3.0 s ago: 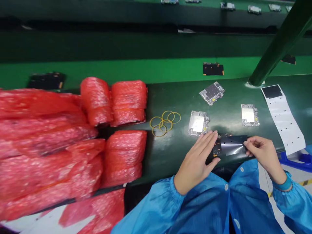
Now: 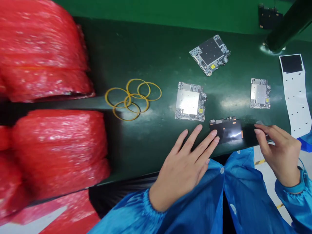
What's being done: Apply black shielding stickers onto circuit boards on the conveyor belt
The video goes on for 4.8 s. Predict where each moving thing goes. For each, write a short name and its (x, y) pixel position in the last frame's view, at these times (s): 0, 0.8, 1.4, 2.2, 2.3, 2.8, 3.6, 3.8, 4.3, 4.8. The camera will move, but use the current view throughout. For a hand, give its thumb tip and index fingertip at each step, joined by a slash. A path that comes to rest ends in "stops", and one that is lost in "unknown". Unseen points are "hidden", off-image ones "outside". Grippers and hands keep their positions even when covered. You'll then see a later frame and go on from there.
circuit board: (227, 130) (282, 148) hidden hidden hidden hidden hidden hidden hidden hidden
black shielding sticker: (292, 64) (292, 64) (292, 64) (283, 74) (285, 74) (297, 66) (287, 74) (287, 74) (307, 71) outside
white backing sheet: (296, 96) (296, 96) (296, 96) (273, 111) (275, 113) (287, 108) (274, 117) (274, 116) (275, 111) (289, 101)
left hand: (207, 158)/(219, 139) (215, 126)/(233, 102) (262, 52)/(263, 56) (277, 78)/(290, 65) (279, 79)/(293, 66) (284, 83)/(287, 79) (284, 82)/(285, 87) (283, 82)/(285, 86) (276, 82)/(281, 80) (290, 73)/(293, 60)
right hand: (252, 132)/(248, 126) (262, 131)/(272, 111) (302, 99)/(293, 96) (281, 82)/(290, 67) (284, 82)/(291, 68) (305, 79)/(308, 71) (295, 81)/(284, 83) (292, 81)/(284, 84) outside outside

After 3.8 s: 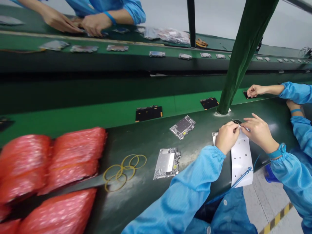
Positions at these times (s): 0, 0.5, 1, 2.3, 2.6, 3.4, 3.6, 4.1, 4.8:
circuit board: (215, 138) (215, 138) (215, 138) (202, 164) (203, 180) (206, 180) stops
black shielding sticker: (237, 122) (248, 118) (274, 116) (232, 156) (213, 174) (203, 182) stops
white backing sheet: (242, 155) (243, 150) (248, 139) (248, 135) stops
left hand: (237, 128)/(241, 130) (234, 128)/(238, 126) (239, 122)/(239, 114) (190, 168)/(193, 151) (195, 194)/(193, 168) (188, 208)/(190, 200) stops
right hand: (242, 126)/(239, 128) (254, 117)/(252, 119) (279, 121)/(277, 123) (241, 152)/(242, 155) (222, 165)/(227, 168) (212, 172)/(218, 175) (212, 172)/(218, 175) (213, 173)/(218, 175) (211, 173)/(217, 177)

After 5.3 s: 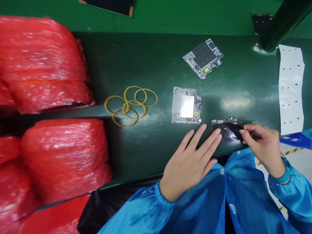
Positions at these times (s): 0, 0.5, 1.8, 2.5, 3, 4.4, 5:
circuit board: (228, 131) (225, 129) outside stops
black shielding sticker: (230, 133) (226, 130) outside stops
white sheet of black stickers: hidden hidden hidden (276, 94) (298, 95) (277, 97) (279, 98)
black shielding sticker: hidden hidden hidden (274, 121) (302, 130) (280, 123) (282, 123)
black shielding sticker: hidden hidden hidden (278, 103) (305, 113) hidden hidden
right hand: (243, 129)/(241, 130) (222, 154)/(220, 129) (241, 110)/(234, 101) (284, 110)/(282, 97) (306, 129)/(311, 109) (293, 120)/(288, 117) (296, 120)/(293, 119)

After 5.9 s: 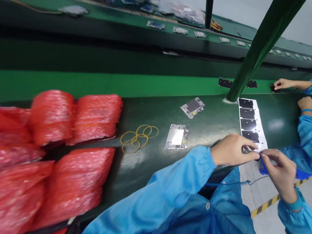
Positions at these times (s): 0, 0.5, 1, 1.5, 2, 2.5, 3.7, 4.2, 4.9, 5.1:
circuit board: (177, 137) (177, 137) (189, 152) (198, 163) (198, 162) (198, 162) (198, 162) (198, 162) (194, 160) (193, 160)
black shielding sticker: (254, 153) (208, 156) (217, 152) (194, 160) (186, 162) (186, 163) (186, 162) (186, 162) (190, 160) (189, 160)
left hand: (257, 152)/(260, 150) (210, 147)/(213, 133) (182, 155)/(192, 146) (185, 178)/(183, 152) (178, 183)/(184, 178) (177, 183)/(183, 177) (177, 184)/(183, 178) (177, 184)/(182, 178) (183, 191)/(191, 171) (183, 191)/(192, 170)
right hand: (263, 157)/(263, 158) (229, 148)/(230, 151) (229, 148)/(232, 152) (213, 153)/(217, 158) (207, 156)/(211, 160) (207, 157)/(211, 159) (206, 157)/(210, 160) (206, 157)/(209, 160) (207, 158)/(206, 160) (212, 155)/(211, 155)

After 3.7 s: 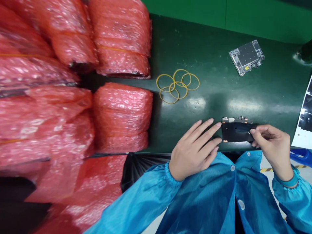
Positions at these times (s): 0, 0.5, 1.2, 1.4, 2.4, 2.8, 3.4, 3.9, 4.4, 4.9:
white sheet of black stickers: (306, 114) (306, 114) (306, 114) (306, 114) (306, 114) (306, 114) (301, 111) stops
circuit board: (236, 129) (236, 129) (237, 128) (237, 128) (259, 129) outside outside stops
black shielding sticker: (238, 132) (238, 132) (242, 130) (242, 131) (277, 135) outside outside stops
black shielding sticker: (306, 121) (306, 121) (306, 121) (306, 121) (306, 121) (306, 121) (297, 121) (299, 121) (299, 121) (303, 121)
left hand: (215, 145)/(221, 141) (215, 145)/(220, 141) (220, 153)/(230, 137) (220, 153)/(230, 137) (230, 132)/(247, 112) (280, 52)/(289, 36) (296, 118)/(306, 112) (298, 118)/(306, 114) (298, 119)/(306, 114) (306, 119)/(310, 114)
right hand: (250, 129)/(252, 133) (250, 129)/(251, 133) (252, 131)/(248, 132) (261, 130)/(255, 129) (256, 134)/(265, 115) (274, 140)/(278, 127) (311, 120)/(311, 113) outside/(311, 119) stops

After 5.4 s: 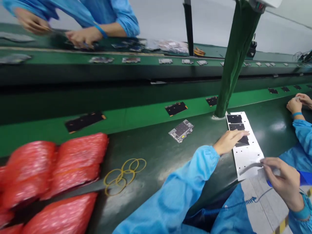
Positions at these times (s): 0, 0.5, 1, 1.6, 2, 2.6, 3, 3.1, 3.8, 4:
circuit board: (181, 131) (181, 131) (188, 148) (197, 185) stops
black shielding sticker: (251, 167) (223, 157) (222, 164) (198, 185) (196, 186) stops
left hand: (243, 133)/(252, 136) (218, 154)/(223, 147) (180, 145)/(187, 142) (175, 214)/(179, 197) (178, 217)/(183, 207) (178, 218)/(182, 208) (178, 218)/(182, 208) (178, 218)/(182, 209) (180, 223)/(190, 200) (180, 225)/(192, 200)
right hand: (265, 164)/(262, 166) (235, 154)/(236, 155) (228, 162)/(232, 163) (205, 176)/(211, 178) (203, 178)/(209, 179) (203, 178)/(209, 179) (202, 178)/(209, 180) (202, 178)/(208, 180) (203, 178)/(208, 182) (204, 179)/(206, 183)

